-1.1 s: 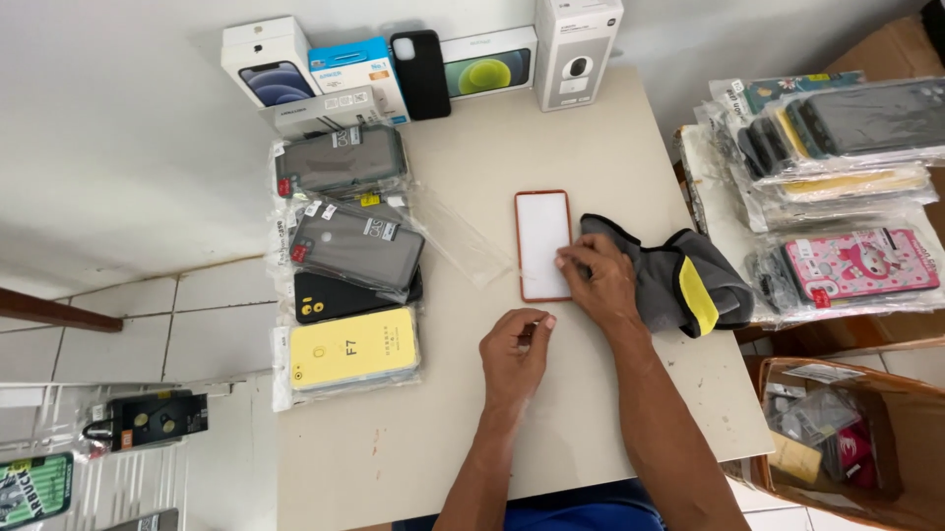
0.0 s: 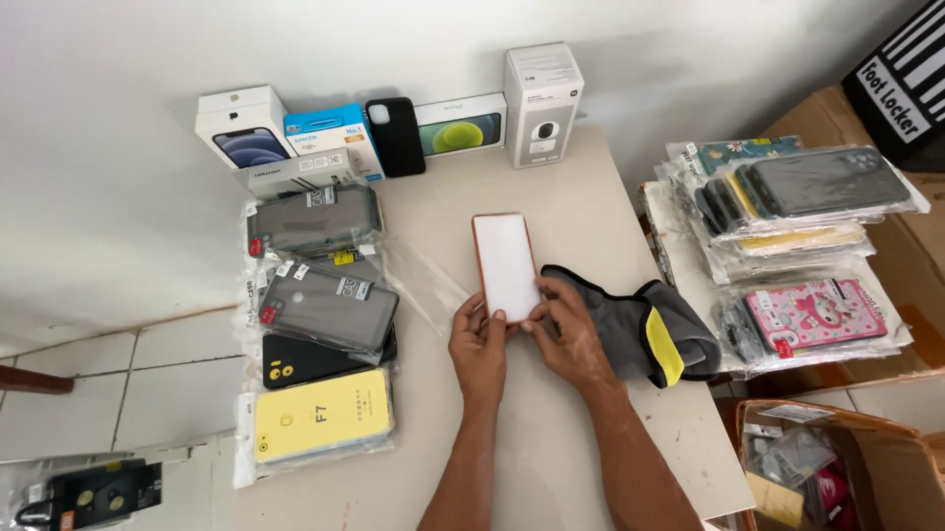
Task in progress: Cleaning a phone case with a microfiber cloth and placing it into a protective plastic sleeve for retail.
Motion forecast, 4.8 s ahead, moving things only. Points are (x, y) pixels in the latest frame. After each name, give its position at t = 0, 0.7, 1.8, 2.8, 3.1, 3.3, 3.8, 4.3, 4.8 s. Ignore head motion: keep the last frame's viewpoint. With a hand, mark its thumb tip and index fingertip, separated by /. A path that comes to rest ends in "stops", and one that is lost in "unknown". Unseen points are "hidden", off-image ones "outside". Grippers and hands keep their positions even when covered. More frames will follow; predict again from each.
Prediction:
brown phone case: (506, 268) (510, 262) (536, 298) (537, 302) (539, 305) (537, 302) (537, 295) (535, 301) (541, 293)
gray and yellow microfiber cloth: (644, 330) (644, 330) (656, 323) (633, 294) (633, 299) (635, 309) (648, 340) (645, 340) (637, 346)
left hand: (499, 310)/(482, 291) (531, 318)/(528, 285) (530, 333)/(513, 314) (549, 358)/(538, 339) (551, 356)/(539, 342) (552, 357)/(535, 343) (547, 354)/(531, 355) (545, 354)/(529, 352) (540, 357)/(538, 335)
right hand: (524, 320)/(534, 319) (518, 325)/(521, 283) (580, 290)/(572, 270) (528, 240)/(524, 242) (531, 263)/(520, 265) (538, 281)/(523, 285) (550, 350)/(535, 346) (581, 318)/(591, 292) (486, 328)/(482, 324)

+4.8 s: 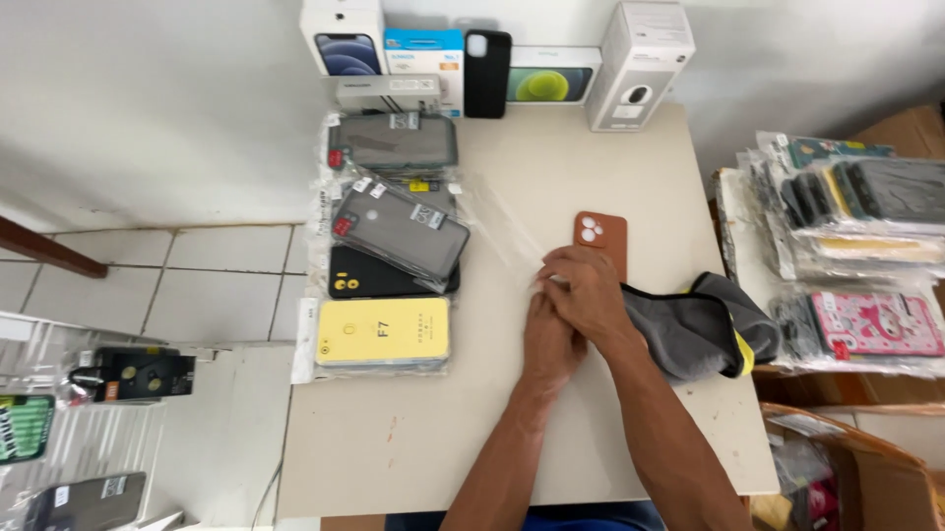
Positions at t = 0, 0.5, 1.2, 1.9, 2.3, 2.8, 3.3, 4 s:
clear plastic sleeve: (508, 235) (527, 216) (535, 214) (547, 203) (546, 199) (542, 199) (535, 200) (529, 214)
left hand: (583, 324)/(586, 302) (519, 269)/(526, 257) (534, 279)/(527, 249) (523, 265)/(534, 245) (529, 237)/(551, 229) (522, 208)/(555, 196) (522, 209)/(546, 197) (509, 209)/(541, 195)
right hand: (542, 283)/(540, 279) (558, 277)/(546, 282) (537, 301)/(538, 250) (535, 305)/(562, 242) (544, 302)/(563, 241) (535, 298)/(542, 243) (549, 303)/(543, 254) (592, 276)/(641, 262)

